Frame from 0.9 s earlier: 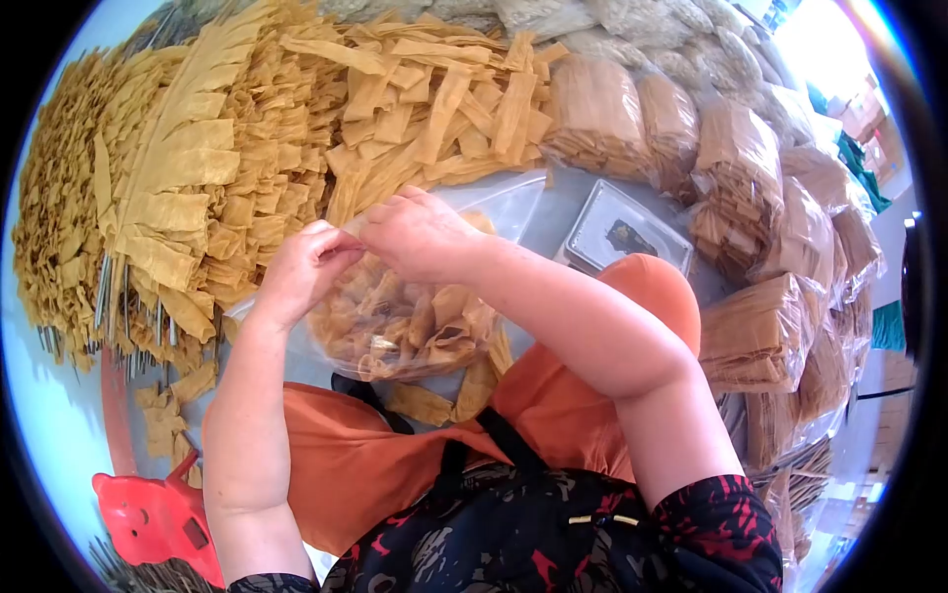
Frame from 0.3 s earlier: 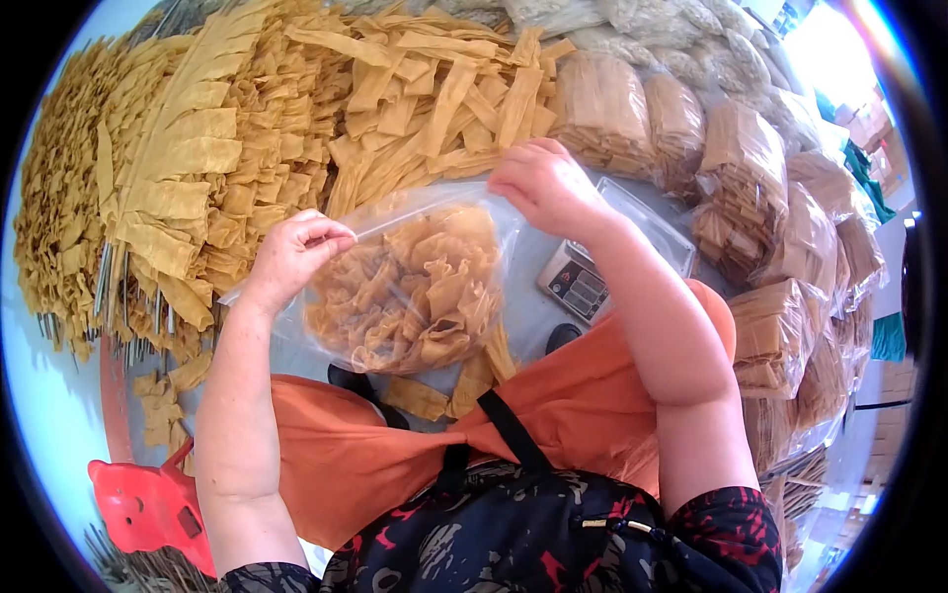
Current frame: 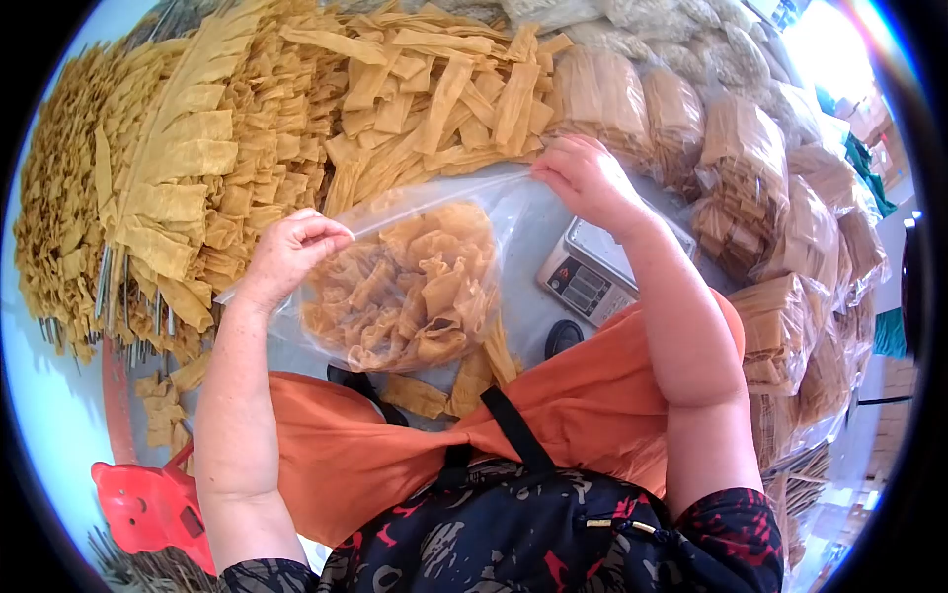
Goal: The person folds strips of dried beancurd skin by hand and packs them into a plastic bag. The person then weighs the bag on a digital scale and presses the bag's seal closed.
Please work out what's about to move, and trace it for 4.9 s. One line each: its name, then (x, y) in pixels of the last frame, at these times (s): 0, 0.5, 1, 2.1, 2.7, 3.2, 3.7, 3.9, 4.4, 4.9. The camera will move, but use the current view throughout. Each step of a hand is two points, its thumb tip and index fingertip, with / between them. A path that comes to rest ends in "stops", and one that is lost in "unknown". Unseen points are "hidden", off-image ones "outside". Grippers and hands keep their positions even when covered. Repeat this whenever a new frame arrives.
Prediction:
clear zip bag of beancurd skin: (403, 279) (408, 274) (420, 279) (411, 273) (393, 282) (375, 305) (360, 305) (361, 301) (343, 307) (332, 314)
left hand: (343, 244)/(344, 239) (387, 215)/(382, 194) (503, 183)/(499, 174) (461, 189)/(459, 185) (368, 235)/(372, 230) (367, 246)/(365, 234) (332, 263)/(332, 252) (297, 280)/(298, 266) (220, 315)/(225, 306) (234, 312)/(233, 294)
right hand: (548, 174)/(545, 170) (541, 165)/(531, 150) (527, 160)/(516, 158) (520, 162)/(513, 168) (518, 158)/(511, 164) (383, 236)/(380, 221) (378, 226)/(382, 219) (380, 220)/(385, 214) (383, 217)/(389, 212) (364, 227)/(359, 212)

